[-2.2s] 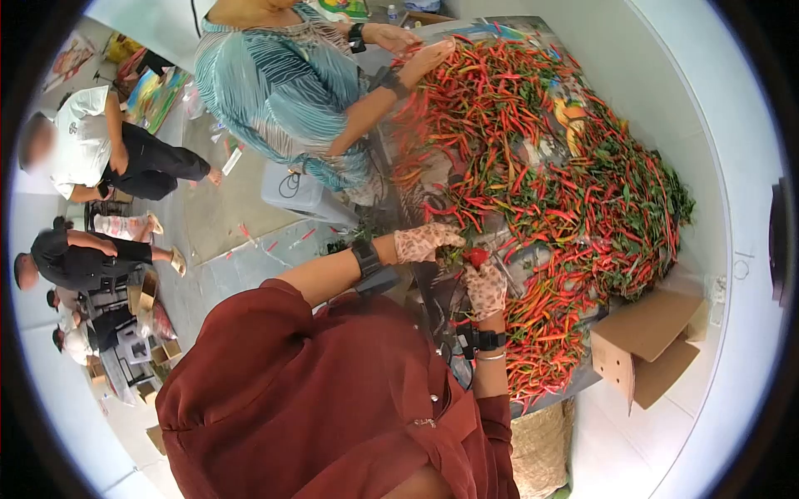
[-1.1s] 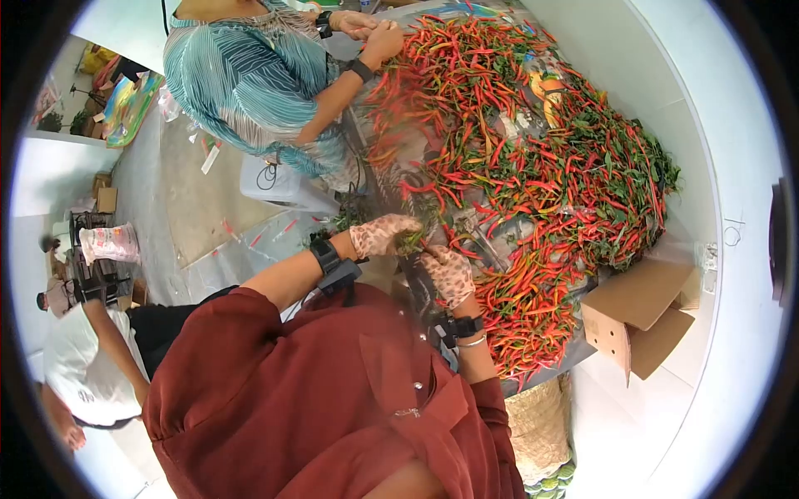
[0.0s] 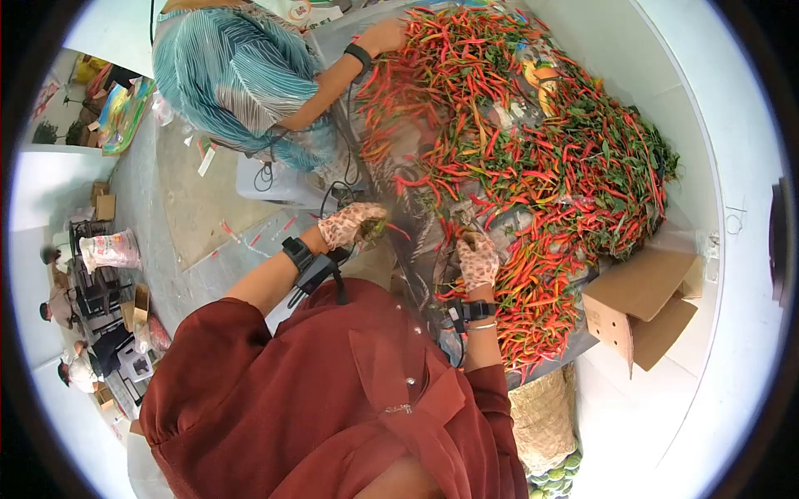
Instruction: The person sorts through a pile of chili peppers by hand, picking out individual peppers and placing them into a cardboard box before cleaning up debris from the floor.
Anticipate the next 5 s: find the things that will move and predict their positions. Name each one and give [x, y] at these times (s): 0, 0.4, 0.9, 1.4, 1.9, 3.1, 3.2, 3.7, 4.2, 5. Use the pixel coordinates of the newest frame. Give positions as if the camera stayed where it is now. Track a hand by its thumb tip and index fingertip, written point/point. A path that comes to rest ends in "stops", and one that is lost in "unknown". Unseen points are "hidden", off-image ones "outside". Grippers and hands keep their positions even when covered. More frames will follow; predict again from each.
bunch of green chili stems and leaves: [372, 230] [381, 223] [366, 224] [389, 247] [378, 237] hidden hidden hidden hidden hidden
thin red chili pepper: [398, 231] [406, 225] [395, 223] [419, 255] [402, 239] hidden hidden hidden hidden hidden
left hand: [370, 235]/[384, 216] [381, 227]/[392, 213] [368, 222]/[375, 216] [397, 232]/[399, 238] [384, 223]/[387, 229] [406, 183]/[405, 167] [400, 173]/[402, 157] [408, 182]/[404, 151] [396, 156]/[395, 134] [423, 183]/[426, 166]
right hand: [461, 241]/[467, 235] [482, 250]/[483, 243] [435, 247]/[439, 236] [414, 265]/[413, 257] [408, 259]/[409, 247] [474, 246]/[482, 237] [463, 238]/[470, 228] [446, 230]/[451, 221] [453, 210]/[461, 194] [452, 207]/[456, 194]

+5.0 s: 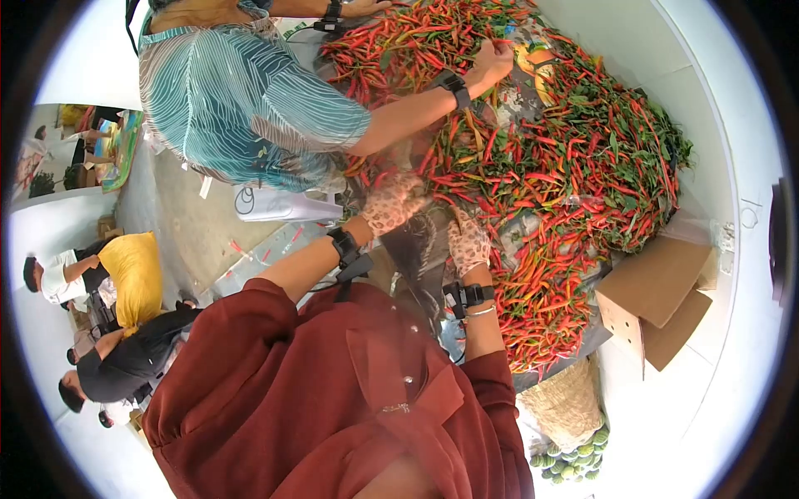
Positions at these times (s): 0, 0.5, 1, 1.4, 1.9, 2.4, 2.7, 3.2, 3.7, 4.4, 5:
clump of green leaf scraps: hidden hidden hidden hidden hidden hidden [433, 219] [438, 213] [412, 220] [360, 239] hidden
left hand: [420, 201]/[421, 182] [419, 213]/[432, 211] [440, 201]/[446, 190] [428, 210]/[442, 202] [411, 196]/[412, 177] [411, 190]/[423, 179] [411, 218]/[425, 212] [432, 217]/[437, 203] [414, 208]/[413, 197] [353, 246]/[353, 239] [404, 215]/[407, 202]

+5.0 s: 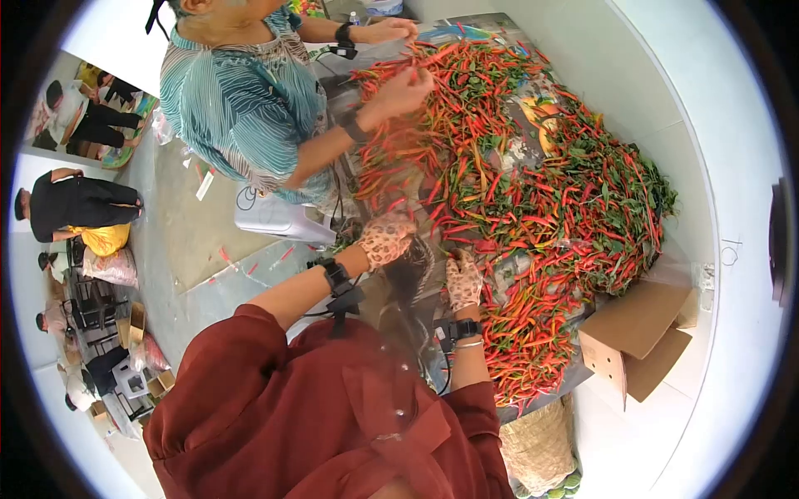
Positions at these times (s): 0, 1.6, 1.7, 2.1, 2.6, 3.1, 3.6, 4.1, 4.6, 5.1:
red chili pepper: hidden [585, 305] [630, 321] hidden hidden hidden hidden hidden hidden hidden
red chili pepper: hidden hidden hidden hidden hidden hidden [461, 287] [466, 297] [559, 318] hidden
left hand: [408, 242]/[411, 230] [431, 286]/[432, 285] [432, 279]/[433, 278] [454, 234]/[465, 225] [440, 216]/[444, 206] [464, 243]/[469, 233] [460, 292]/[459, 287] [464, 298]/[462, 300] [439, 292]/[439, 291] [425, 274]/[424, 270]
right hand: [452, 260]/[456, 253] [578, 311]/[579, 305] [641, 371]/[648, 360] [646, 365]/[659, 368] [529, 295]/[535, 283] [467, 288]/[474, 272] [477, 292]/[474, 287] [478, 302]/[478, 295] [548, 323]/[551, 313] [652, 385]/[662, 383]

